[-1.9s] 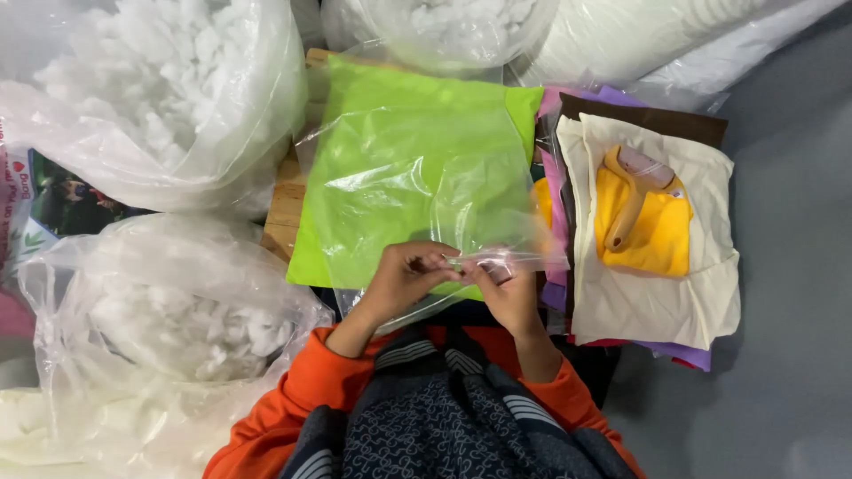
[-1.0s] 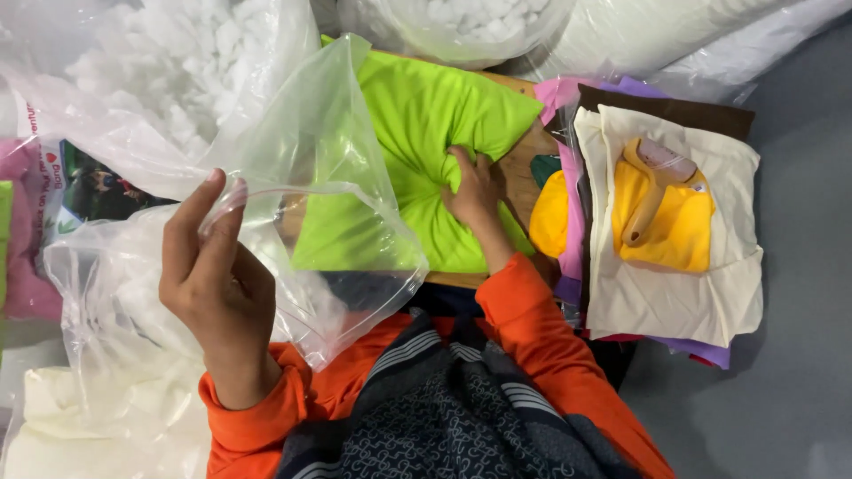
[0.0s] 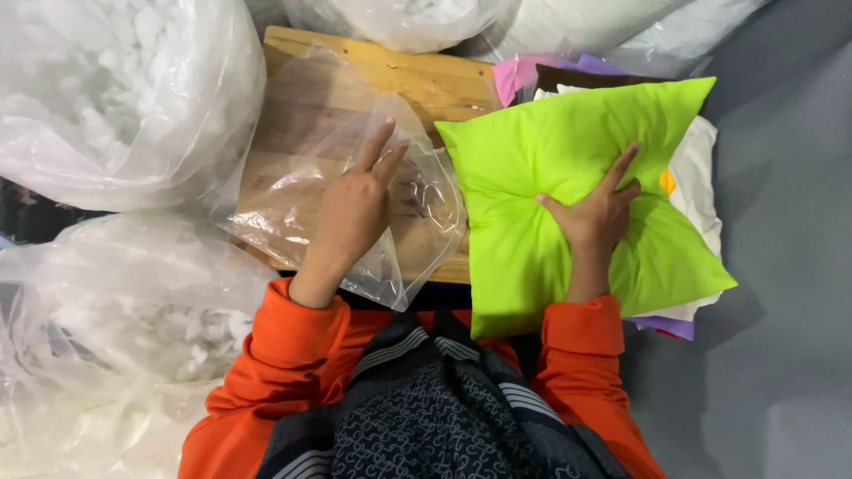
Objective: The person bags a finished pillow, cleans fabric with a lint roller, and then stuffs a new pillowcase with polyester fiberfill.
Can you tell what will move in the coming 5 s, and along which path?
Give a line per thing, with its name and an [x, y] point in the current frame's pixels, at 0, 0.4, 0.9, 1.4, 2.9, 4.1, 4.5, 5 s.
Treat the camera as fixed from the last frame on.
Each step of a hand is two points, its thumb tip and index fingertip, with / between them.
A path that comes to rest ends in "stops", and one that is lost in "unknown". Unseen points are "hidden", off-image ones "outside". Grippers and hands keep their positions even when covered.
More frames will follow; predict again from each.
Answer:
lime green pillow: [579, 206] [653, 214] [483, 261] [466, 277] [444, 232] [442, 216] [421, 153] [423, 159]
clear plastic zip bag: [346, 180] [358, 165] [332, 161] [339, 165] [456, 165] [386, 147] [374, 122] [375, 122]
left hand: [372, 192]/[404, 148] [411, 168]/[428, 113] [399, 213]/[422, 157] [405, 231]/[451, 182] [374, 255]/[358, 220] [394, 257]/[389, 238] [393, 266]/[405, 263] [404, 225]/[402, 211]
right hand: [544, 200]/[634, 147] [644, 221]/[677, 188] [458, 283]/[457, 234] [447, 242]/[425, 217] [461, 204]/[479, 162] [360, 196]/[388, 142] [344, 104]/[371, 67] [366, 123]/[379, 88]

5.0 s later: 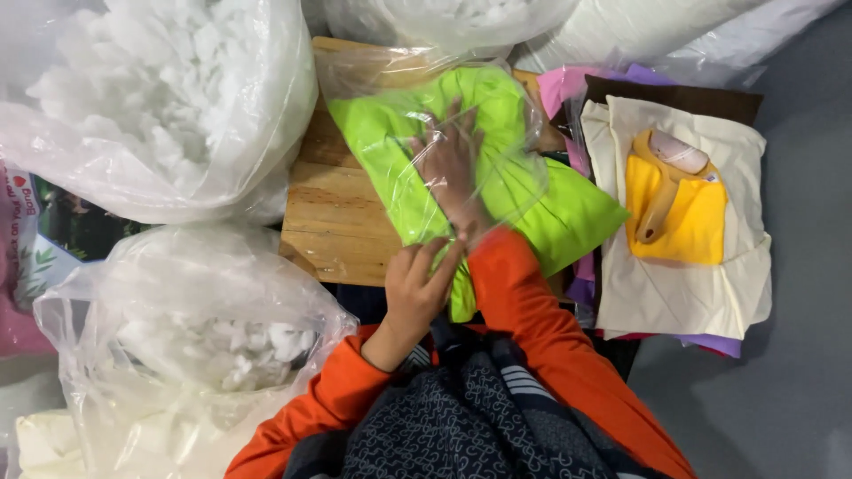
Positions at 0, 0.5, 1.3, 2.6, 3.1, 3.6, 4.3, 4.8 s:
lime green pillow: [473, 180] [460, 169] [478, 198] [457, 159] [500, 168] [485, 153] [449, 193] [441, 190]
clear plastic zip bag: [433, 146] [437, 162] [466, 179] [451, 147] [501, 164] [483, 160] [449, 193] [441, 199]
left hand: [457, 248]/[458, 236] [525, 321]/[508, 330] [424, 275]/[443, 253] [521, 250]/[527, 214] [568, 233]/[614, 225] [388, 291]/[381, 279] [364, 289]/[367, 275] [369, 304]/[378, 299]
right hand: [409, 140]/[424, 104] [417, 119]/[482, 77] [434, 229]/[425, 201] [522, 238]/[554, 193] [467, 293]/[484, 254] [418, 302]/[406, 283] [526, 278]/[520, 287] [402, 304]/[387, 291]

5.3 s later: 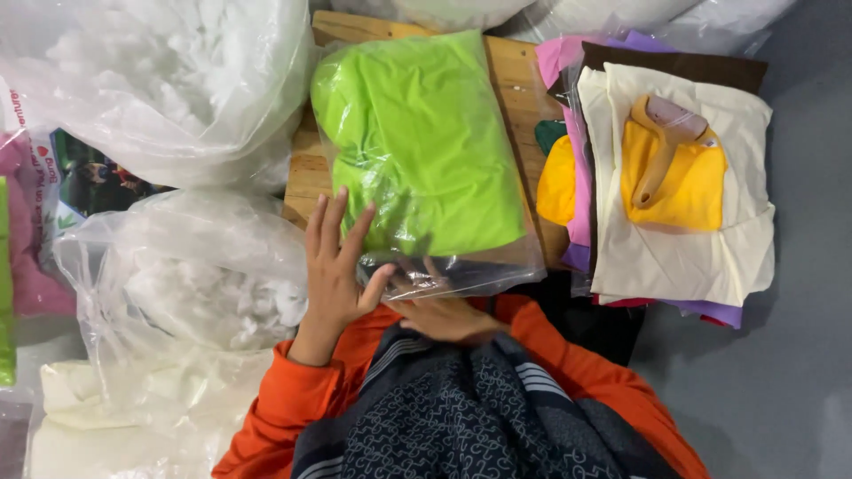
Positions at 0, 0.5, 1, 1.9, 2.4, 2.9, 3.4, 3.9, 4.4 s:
lime green pillow: [423, 146] [416, 151] [411, 163] [412, 167] [499, 152] [428, 155] stops
clear plastic zip bag: [426, 160] [419, 160] [411, 170] [412, 174] [503, 173] [428, 160] stops
left hand: [394, 266]/[373, 206] [424, 160]/[431, 95] [401, 102]/[382, 64] [389, 108]/[368, 72] [437, 164]/[400, 125] [346, 135]/[326, 98] [438, 100]/[430, 63] [438, 106]/[428, 75] [437, 110]/[417, 62]
right hand: [396, 325]/[374, 299] [508, 85]/[500, 49] [407, 105]/[405, 72] [464, 131]/[465, 99] [548, 217]/[566, 99] [402, 201]/[375, 162] [435, 113]/[442, 78] [436, 111]/[442, 83] [633, 113]/[646, 91]

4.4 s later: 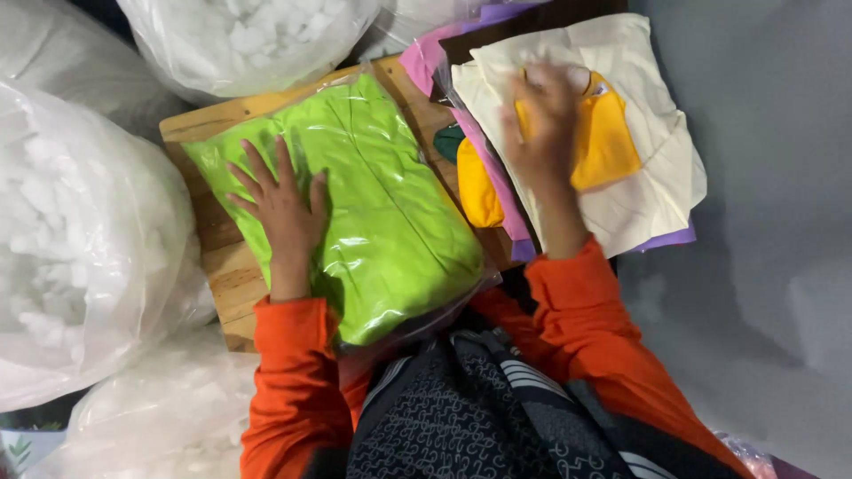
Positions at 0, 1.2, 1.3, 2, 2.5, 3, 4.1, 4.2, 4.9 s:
yellow wiping cloth: [592, 137] [560, 330] [506, 333] [394, 365] [347, 230] [342, 252] [314, 208] [339, 132] [355, 251]
left hand: [321, 174]/[277, 139] [507, 403]/[499, 319] [479, 371]/[484, 323] [337, 392]/[352, 372] [296, 327]/[289, 302] [276, 273]/[228, 246] [380, 299]/[283, 275] [381, 300]/[285, 276] [352, 299]/[281, 282]
right hand: [506, 105]/[509, 78] [697, 273]/[686, 271] [587, 303]/[570, 291] [435, 271]/[409, 244] [430, 257]/[409, 239] [368, 225]/[359, 198] [309, 211]/[313, 200] [341, 131]/[312, 109] [355, 259]/[330, 235]

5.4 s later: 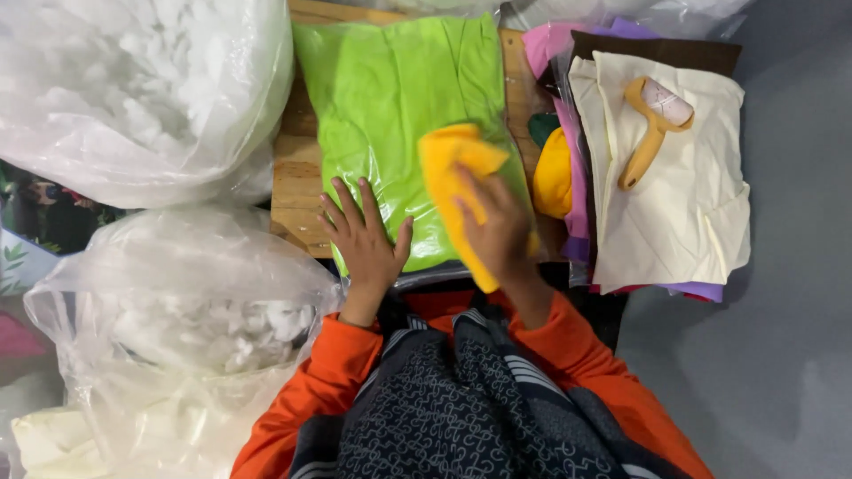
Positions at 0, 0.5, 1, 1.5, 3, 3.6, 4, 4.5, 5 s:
lime green pillow: [406, 140] [414, 148] [435, 134] [483, 217] [439, 131] [434, 134] [446, 137] [443, 142] [437, 145]
clear plastic zip bag: [406, 146] [417, 158] [443, 157] [490, 226] [440, 138] [434, 141] [445, 144] [444, 152] [440, 155]
yellow wiping cloth: [466, 189] [544, 197] [496, 314] [577, 361] [521, 93] [457, 71] [523, 85] [492, 164] [653, 156]
left hand: [412, 218]/[362, 179] [383, 229]/[317, 201] [487, 286]/[460, 184] [461, 240]/[425, 183] [425, 164]/[399, 128] [387, 94]/[362, 58] [381, 102]/[355, 66] [385, 105]/[359, 66] [361, 146]/[312, 127]
right hand: [457, 196]/[459, 165] [544, 187]/[548, 166] [520, 219]/[522, 200] [506, 250]/[495, 234] [520, 83]/[513, 63] [459, 57]/[440, 30] [530, 64]/[523, 38] [491, 160]/[481, 139] [690, 159]/[702, 139]

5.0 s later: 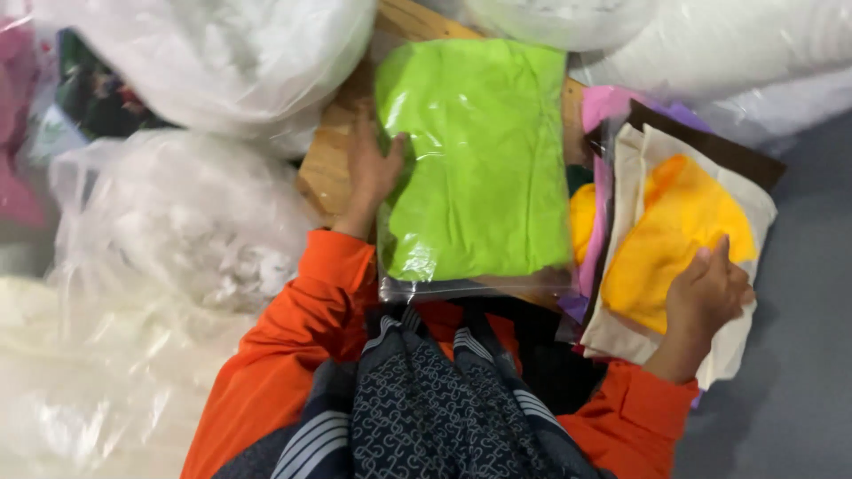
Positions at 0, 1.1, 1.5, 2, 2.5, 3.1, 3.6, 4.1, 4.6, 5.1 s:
lime green pillow: [473, 160] outside [62, 445] [24, 429] [256, 389] stops
clear plastic zip bag: [473, 170] outside [59, 459] [28, 439] [286, 400] stops
yellow wiping cloth: [672, 239] [665, 261] [665, 261] [665, 261] [665, 261] [664, 254] [669, 258] [746, 319] [691, 294] [691, 294]
lint roller: [693, 203] [693, 203] [693, 203] [693, 203] [693, 203] [711, 202] [716, 201] [843, 252] [721, 220] [713, 215]
cream pillowcase: [692, 259] [692, 259] [692, 259] [692, 259] [692, 259] [692, 259] [697, 276] [628, 217] [530, 170] [526, 169]
left hand: [402, 137]/[363, 105] outside outside outside [225, 347]/[132, 307] [638, 225]/[650, 203] [659, 193]/[665, 182] [590, 134]/[606, 94] [514, 258]/[522, 218] [467, 260]/[485, 244]
right hand: [707, 251]/[724, 237] [182, 455]/[130, 441] [205, 337]/[226, 344] [239, 417]/[187, 432] [593, 274]/[620, 256] [660, 233]/[699, 225] [666, 232]/[716, 226] [791, 308]/[843, 302] [669, 257]/[718, 242] [532, 242]/[526, 215]

